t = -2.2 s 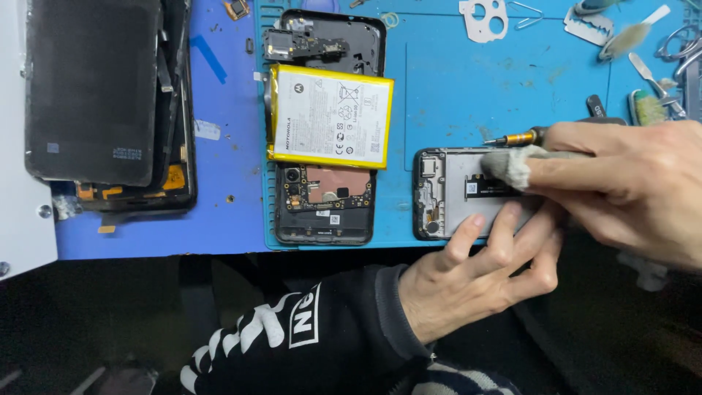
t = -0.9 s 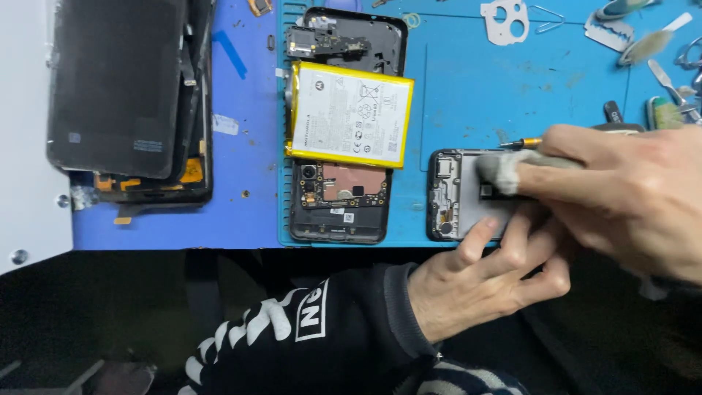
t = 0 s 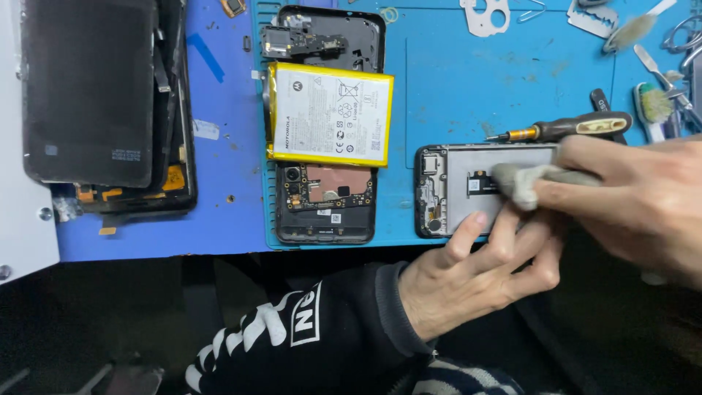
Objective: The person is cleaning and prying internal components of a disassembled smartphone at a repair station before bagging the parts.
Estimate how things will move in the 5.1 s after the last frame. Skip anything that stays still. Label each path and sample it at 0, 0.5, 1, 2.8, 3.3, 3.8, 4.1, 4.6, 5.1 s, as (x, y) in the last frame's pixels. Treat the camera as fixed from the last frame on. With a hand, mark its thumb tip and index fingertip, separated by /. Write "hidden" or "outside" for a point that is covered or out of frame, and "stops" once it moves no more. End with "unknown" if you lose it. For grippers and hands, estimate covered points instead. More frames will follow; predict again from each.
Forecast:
grey-white cleaning cloth: (524, 183) (521, 181) (517, 173) (581, 155) hidden hidden hidden hidden hidden
toothbrush with yellow-green bristles: (653, 108) (653, 108) (653, 108) (653, 108) (653, 108) (653, 108) (662, 104) (576, 142) (488, 182)
left hand: (532, 248)/(544, 238) (531, 247)/(544, 232) (536, 252)/(550, 235) (536, 254)/(540, 242) (589, 373)/(607, 350) outside outside (453, 313)/(486, 293) (450, 270)/(484, 244)
right hand: (573, 204)/(531, 185) (560, 203)/(520, 179) (562, 203)/(510, 170) (600, 221)/(580, 192) unknown

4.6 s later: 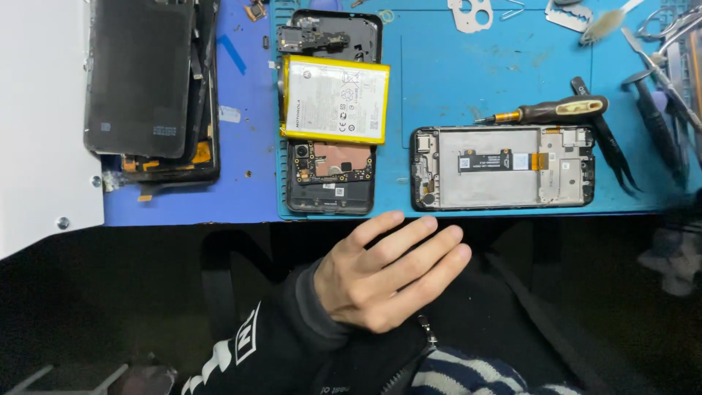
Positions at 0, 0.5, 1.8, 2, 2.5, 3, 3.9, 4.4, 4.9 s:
toothbrush with yellow-green bristles: (544, 120) (464, 157) (480, 131) (534, 122) (504, 133) (658, 75) (598, 105) stops
metal scalpel with flat blade: (665, 81) (665, 81) (665, 81) (665, 81) (665, 81) (665, 81) (599, 111) (566, 125) (542, 130)
left hand: (431, 268)/(458, 246) (431, 235)/(458, 208) (443, 233)/(471, 203) (441, 232)/(470, 203) (442, 231)/(472, 204) (462, 259)/(481, 247) (478, 240)/(503, 227) (471, 234)/(490, 205) (476, 228)/(490, 197)
right hand: (637, 80)/(649, 65) (482, 157)/(479, 141) (521, 129)/(522, 114) (557, 123)/(569, 116) (541, 146)/(549, 140) (696, 97)/outside (644, 156)/(653, 152) (552, 140)/(571, 131) (545, 146)/(554, 145)

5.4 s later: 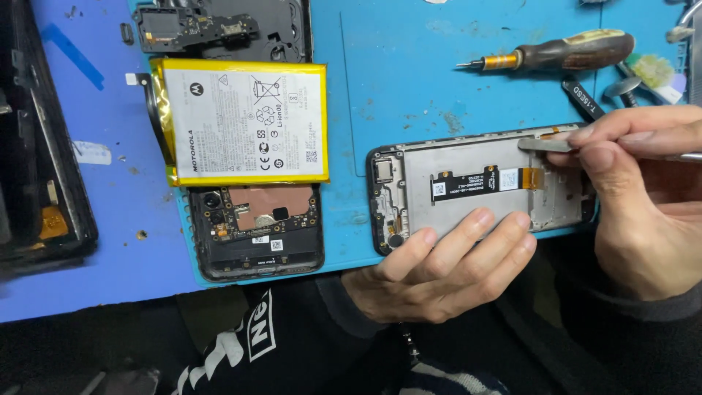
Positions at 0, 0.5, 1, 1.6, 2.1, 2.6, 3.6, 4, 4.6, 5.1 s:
metal scalpel with flat blade: (618, 150) (614, 153) (606, 152) (613, 150) (608, 151) (609, 153) (621, 154) (611, 156) (593, 154) (592, 164)
right hand: (595, 152)/(598, 151) (592, 150)/(603, 153) (589, 155)/(610, 157) (589, 152)/(602, 155) (589, 150)/(614, 147) (586, 142)/(597, 145) (590, 133)/(602, 142) (587, 154)/(598, 152) (567, 151)/(584, 159) (563, 160)/(576, 162)

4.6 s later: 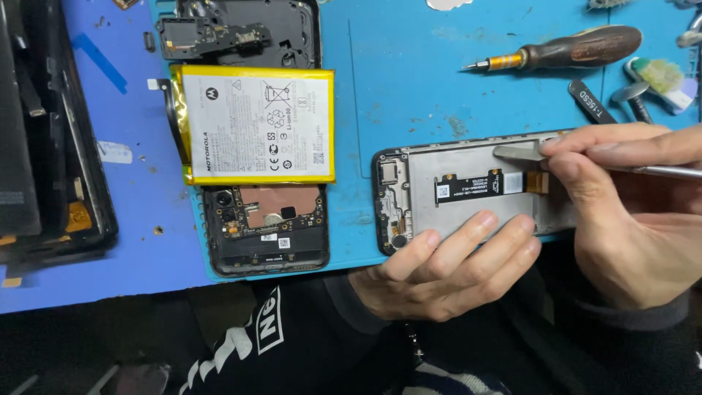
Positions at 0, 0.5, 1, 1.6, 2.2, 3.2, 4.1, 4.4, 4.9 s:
metal scalpel with flat blade: (603, 162) (602, 172) (595, 177) (585, 180) (596, 184) (604, 180) (592, 180) (595, 181) (597, 185)
left hand: (508, 267)/(534, 241) (498, 273)/(530, 245) (497, 273)/(532, 246) (488, 277)/(528, 244) (490, 279)/(529, 248) (491, 281)/(530, 249) (494, 278)/(531, 248) (494, 277)/(531, 248) (488, 274)/(524, 248)
right hand: (577, 158)/(593, 167) (573, 167)/(585, 170) (556, 161)/(563, 169) (539, 166)/(578, 173) (547, 170)/(574, 172) (551, 172)/(581, 173) (543, 169)/(580, 174) (550, 166)/(565, 171) (553, 170)/(573, 176)

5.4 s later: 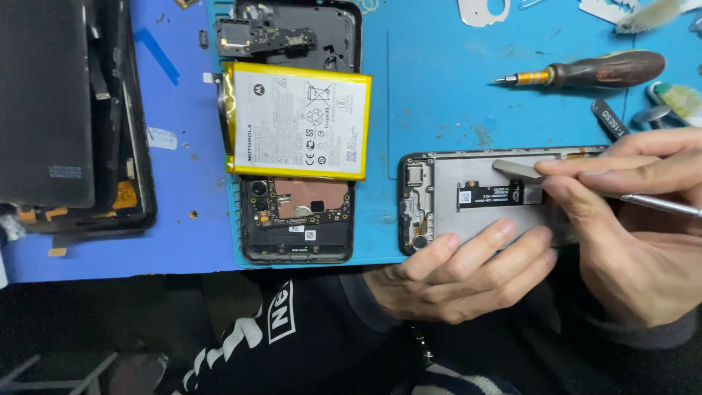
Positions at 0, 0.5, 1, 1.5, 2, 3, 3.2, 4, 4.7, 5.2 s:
left hand: (506, 276)/(538, 246) (500, 276)/(538, 249) (504, 279)/(541, 248) (506, 274)/(545, 247) (507, 275)/(541, 248) (504, 274)/(538, 248) (511, 273)/(546, 249) (511, 278)/(542, 251) (498, 296)/(536, 291) (476, 297)/(514, 283)
right hand: (556, 172)/(579, 179) (547, 174)/(570, 180) (545, 173)/(580, 176) (552, 176)/(574, 183) (557, 175)/(571, 180) (564, 169)/(604, 176) (566, 174)/(579, 169) (550, 176)/(579, 181) unknown

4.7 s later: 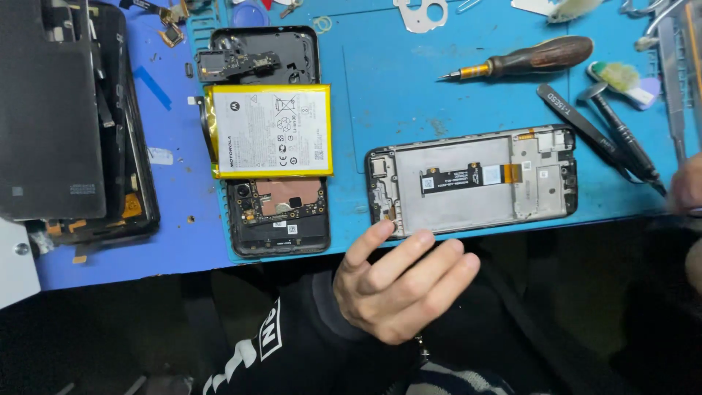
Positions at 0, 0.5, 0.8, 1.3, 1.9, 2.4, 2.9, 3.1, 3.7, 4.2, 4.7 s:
left hand: (451, 273)/(476, 263) (438, 279)/(465, 263) (434, 280)/(449, 266) (432, 274)/(454, 261) (432, 275)/(455, 263) (431, 274)/(444, 266) (435, 277)/(442, 270) (433, 277)/(443, 269) (434, 277)/(447, 269) (434, 278)/(447, 268) (435, 269)/(461, 263)

